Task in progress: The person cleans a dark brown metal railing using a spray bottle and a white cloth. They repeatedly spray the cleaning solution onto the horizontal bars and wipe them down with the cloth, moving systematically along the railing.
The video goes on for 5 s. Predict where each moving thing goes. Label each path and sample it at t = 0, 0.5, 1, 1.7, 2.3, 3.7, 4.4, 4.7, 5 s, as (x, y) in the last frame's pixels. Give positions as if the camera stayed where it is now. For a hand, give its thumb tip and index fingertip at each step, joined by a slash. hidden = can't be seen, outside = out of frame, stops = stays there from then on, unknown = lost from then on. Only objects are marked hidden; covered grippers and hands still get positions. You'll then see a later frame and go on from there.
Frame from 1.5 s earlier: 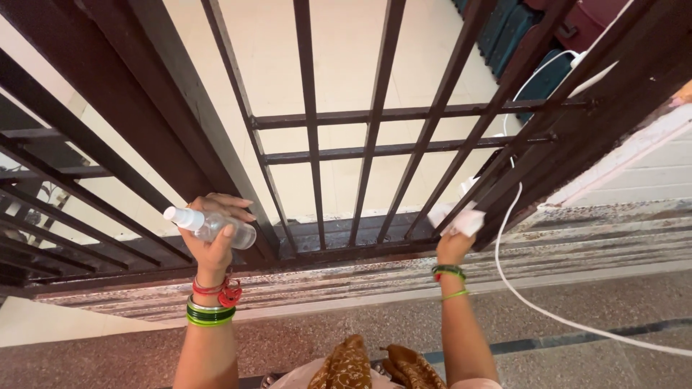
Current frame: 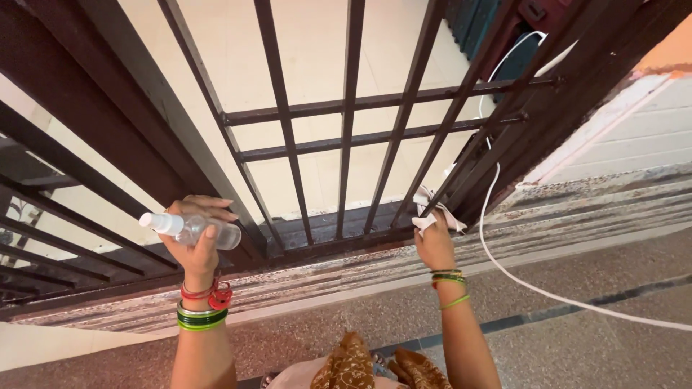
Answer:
clear spray bottle with white nozzle: (195, 230) (196, 232) (196, 232) (218, 231) (214, 233) stops
white cloth: (435, 213) (402, 221) (404, 224) (418, 197) (399, 209) (373, 226) (357, 184) (346, 182) (346, 223)
left hand: (215, 223)/(205, 212) (216, 224)/(208, 214) (218, 225)/(209, 214) (237, 227)/(230, 206) (232, 227)/(219, 213) (220, 229)/(218, 218) (227, 229)/(226, 218) stops
right hand: (416, 230)/(415, 218) (397, 241)/(388, 224) (397, 250)/(406, 216) (413, 200)/(406, 188) (399, 206)/(399, 197) (372, 221)/(370, 220) (365, 198)/(359, 177) (351, 175)/(357, 166) (345, 219)/(344, 214)

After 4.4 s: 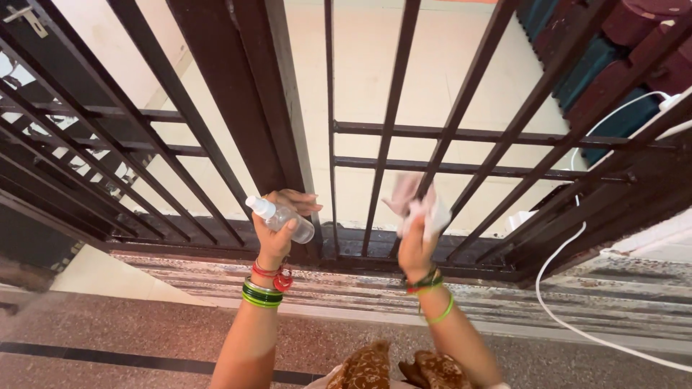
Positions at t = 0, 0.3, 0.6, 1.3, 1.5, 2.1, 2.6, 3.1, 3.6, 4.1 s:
clear spray bottle with white nozzle: (282, 219) (279, 220) (281, 220) (283, 219) (283, 218) (284, 218) (283, 218) (283, 219) (337, 275) (356, 308)
white cloth: (418, 205) (408, 201) (395, 241) (370, 192) (367, 216) (355, 261) (336, 192) (347, 248) (405, 268) (396, 274)
left hand: (296, 218)/(295, 209) (295, 218)/(294, 208) (296, 218)/(295, 209) (298, 217)/(296, 208) (299, 217)/(296, 208) (298, 217)/(295, 209) (297, 216)/(296, 204) (297, 217)/(295, 205) (350, 287)/(354, 268) (357, 309)/(370, 309)
right hand: (424, 220)/(422, 198) (415, 196)/(422, 188) (395, 236)/(395, 231) (383, 203)/(384, 186) (368, 212)/(369, 196) (346, 271)/(346, 244) (331, 192)/(325, 193) (350, 261)/(347, 241) (419, 264)/(402, 254) (403, 292)/(429, 253)

